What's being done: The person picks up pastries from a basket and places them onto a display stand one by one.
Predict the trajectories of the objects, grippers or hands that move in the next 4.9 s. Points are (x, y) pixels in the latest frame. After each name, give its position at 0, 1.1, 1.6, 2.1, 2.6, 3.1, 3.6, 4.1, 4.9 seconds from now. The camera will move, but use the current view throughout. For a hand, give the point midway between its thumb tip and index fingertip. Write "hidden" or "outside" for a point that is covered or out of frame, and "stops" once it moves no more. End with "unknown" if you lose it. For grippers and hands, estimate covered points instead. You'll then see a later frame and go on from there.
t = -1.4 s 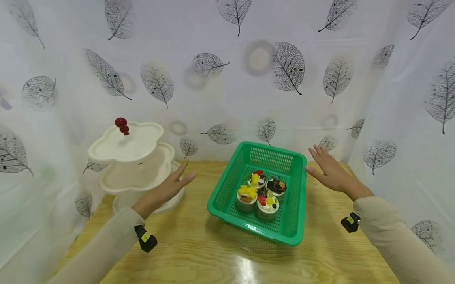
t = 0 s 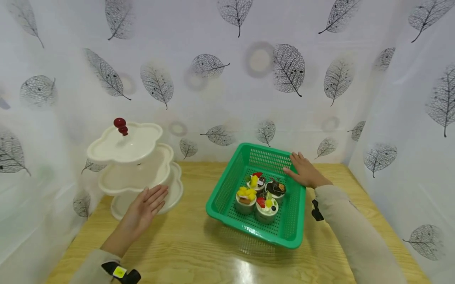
white three-tier display stand with red knob: (135, 167) (135, 167) (142, 167) (166, 169) (177, 167) stops
left hand: (152, 188) (142, 185) (148, 189) (169, 193) (180, 193) (179, 191) (183, 190) (209, 193) (244, 190)

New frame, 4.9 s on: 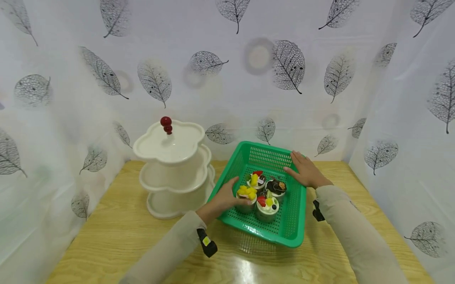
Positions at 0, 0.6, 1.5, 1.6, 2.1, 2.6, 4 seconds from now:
cup pastry with yellow mango topping: (247, 198) (246, 198) (246, 199) (246, 198) (249, 196) (247, 183) (178, 131)
left hand: (244, 189) (244, 198) (244, 200) (244, 200) (246, 197) (245, 184) (177, 133)

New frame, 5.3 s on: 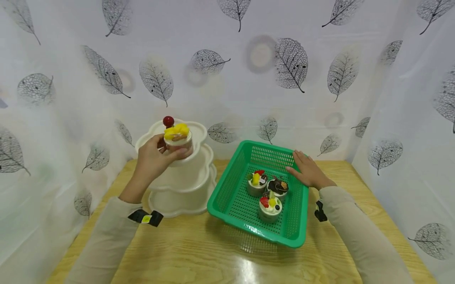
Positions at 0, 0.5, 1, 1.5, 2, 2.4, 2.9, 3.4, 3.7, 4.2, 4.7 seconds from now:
left hand: (177, 142) (177, 143) (167, 138) (160, 124) (205, 142) (239, 166) (262, 188) (268, 197) (269, 200) (269, 205) (268, 206)

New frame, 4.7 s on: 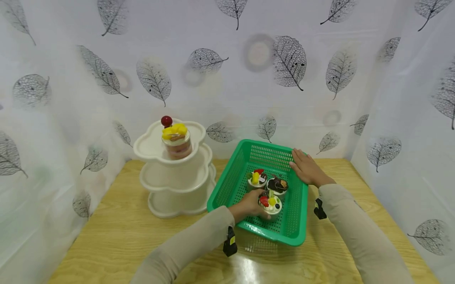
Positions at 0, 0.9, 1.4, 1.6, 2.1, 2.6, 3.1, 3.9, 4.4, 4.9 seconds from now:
cream cup pastry with strawberry and blueberry: (270, 207) (271, 208) (272, 205) (271, 198) (252, 178) (219, 172) (203, 173) (188, 173) stops
left hand: (268, 205) (269, 207) (270, 201) (269, 193) (250, 175) (217, 171) (201, 171) (187, 169) stops

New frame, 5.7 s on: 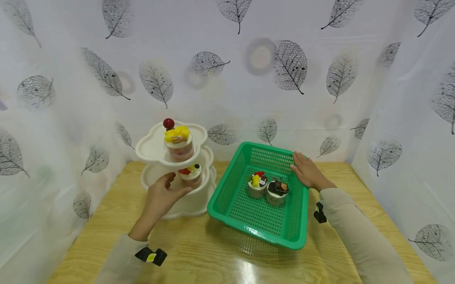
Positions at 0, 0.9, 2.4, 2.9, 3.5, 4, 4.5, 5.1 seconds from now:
cup pastry with green, yellow and red fruit and chocolate: (257, 185) (257, 185) (257, 185) (257, 184) (256, 185) (257, 184) (257, 178) (258, 169)
left hand: (183, 180) (222, 175) (255, 177) (255, 183) (255, 184) (255, 183) (256, 177) (258, 168)

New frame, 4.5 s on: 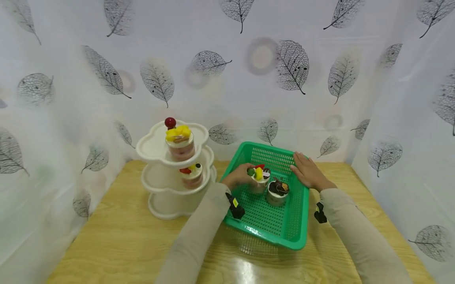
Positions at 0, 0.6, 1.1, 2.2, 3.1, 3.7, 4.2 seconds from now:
cup pastry with green, yellow and red fruit and chocolate: (259, 177) (260, 169) (258, 164) (225, 183) (177, 192) (158, 183) (157, 178)
left hand: (257, 177) (259, 168) (256, 163) (223, 182) (174, 189) (155, 181) (153, 173)

